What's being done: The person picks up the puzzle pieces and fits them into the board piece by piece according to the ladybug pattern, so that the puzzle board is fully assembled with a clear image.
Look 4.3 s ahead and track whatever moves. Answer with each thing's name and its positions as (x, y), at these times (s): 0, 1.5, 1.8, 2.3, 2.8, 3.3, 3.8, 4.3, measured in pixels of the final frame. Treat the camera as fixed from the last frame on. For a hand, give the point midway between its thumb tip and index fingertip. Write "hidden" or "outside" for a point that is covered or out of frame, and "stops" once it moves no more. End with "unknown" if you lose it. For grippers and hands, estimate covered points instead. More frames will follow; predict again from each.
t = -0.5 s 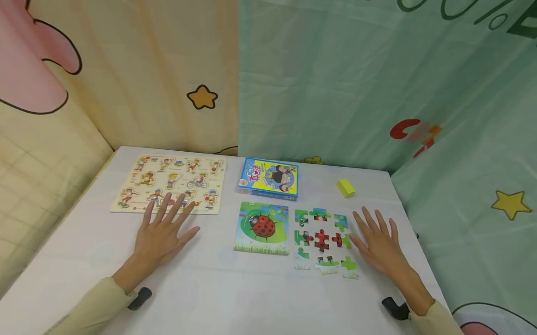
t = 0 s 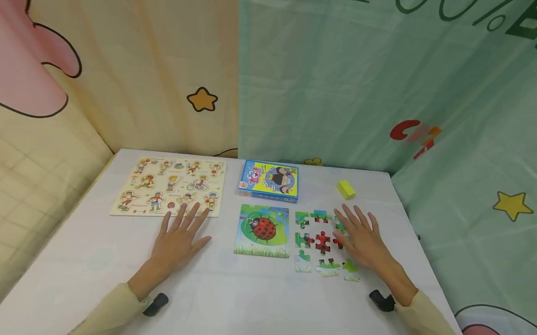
green corner puzzle piece with ladybug head: (302, 219) (302, 219) (302, 219) (301, 219) (302, 219) (303, 217) (291, 216) (276, 217)
left hand: (205, 226) (236, 237) stops
right hand: (334, 223) (304, 219) (303, 220) (302, 222) (301, 221) (302, 219) (292, 216) (276, 216)

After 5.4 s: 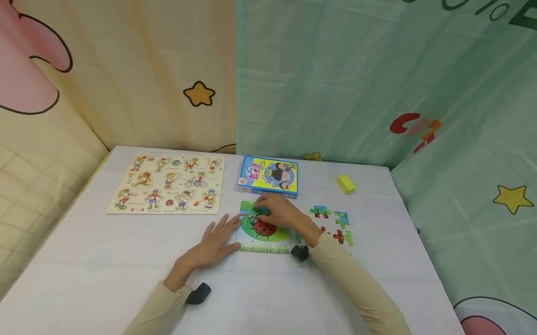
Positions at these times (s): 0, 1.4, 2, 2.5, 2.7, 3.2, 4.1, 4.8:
right hand: (252, 215) (254, 213) (286, 214) (312, 216) (317, 215) stops

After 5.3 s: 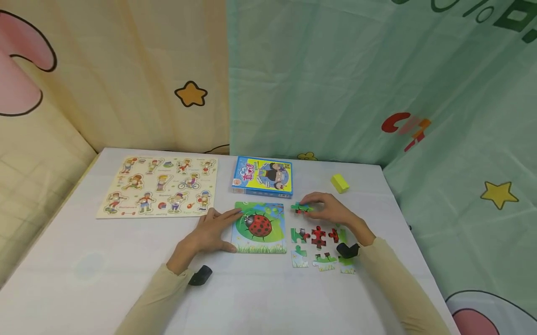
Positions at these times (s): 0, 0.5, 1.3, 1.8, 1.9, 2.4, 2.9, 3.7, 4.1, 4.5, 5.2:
blue, green and red edge puzzle piece: (302, 207) (285, 208) (267, 210) (264, 211) (264, 211) (262, 210) stops
right hand: (301, 212) (286, 211) (265, 215) (258, 216) (257, 217) (256, 217) (256, 216) (256, 216) (262, 215) (284, 211) (323, 212)

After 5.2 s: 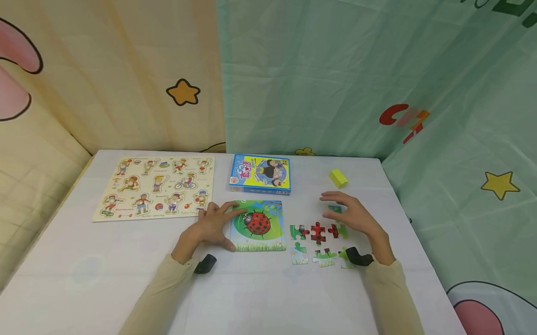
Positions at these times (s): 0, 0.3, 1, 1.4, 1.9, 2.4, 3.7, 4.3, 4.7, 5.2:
blue and green corner puzzle piece: (335, 210) (335, 210) (336, 212) (335, 213) (336, 213) (334, 211) (292, 210) (277, 212) stops
right hand: (321, 208) (331, 209) (338, 214) (338, 216) (337, 216) (336, 213) (294, 212) (278, 213) (274, 214) (272, 214)

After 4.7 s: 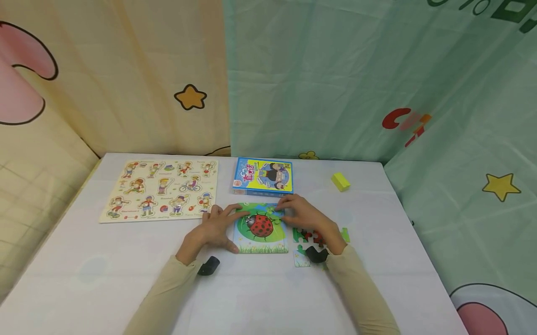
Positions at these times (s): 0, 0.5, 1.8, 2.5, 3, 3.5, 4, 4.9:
left hand: (241, 233) (241, 233) (241, 233) (243, 232) (241, 218) (244, 232) stops
right hand: (277, 216) (274, 216) (273, 218) (271, 214) (277, 214) (283, 216) (298, 233) (300, 236)

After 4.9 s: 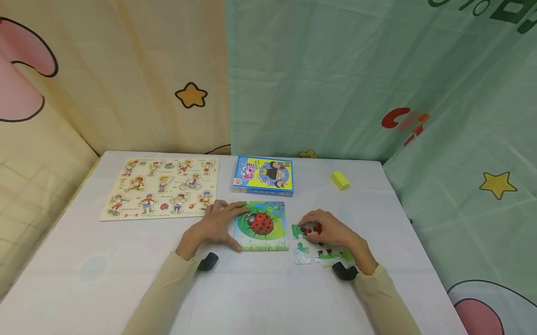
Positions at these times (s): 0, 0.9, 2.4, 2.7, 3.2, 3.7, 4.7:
green edge puzzle piece with red tab: (300, 231) (286, 228) (247, 224) stops
left hand: (244, 231) (244, 231) (243, 217) stops
right hand: (300, 234) (287, 232) (247, 227) (246, 228) (246, 228) (247, 228) (284, 228)

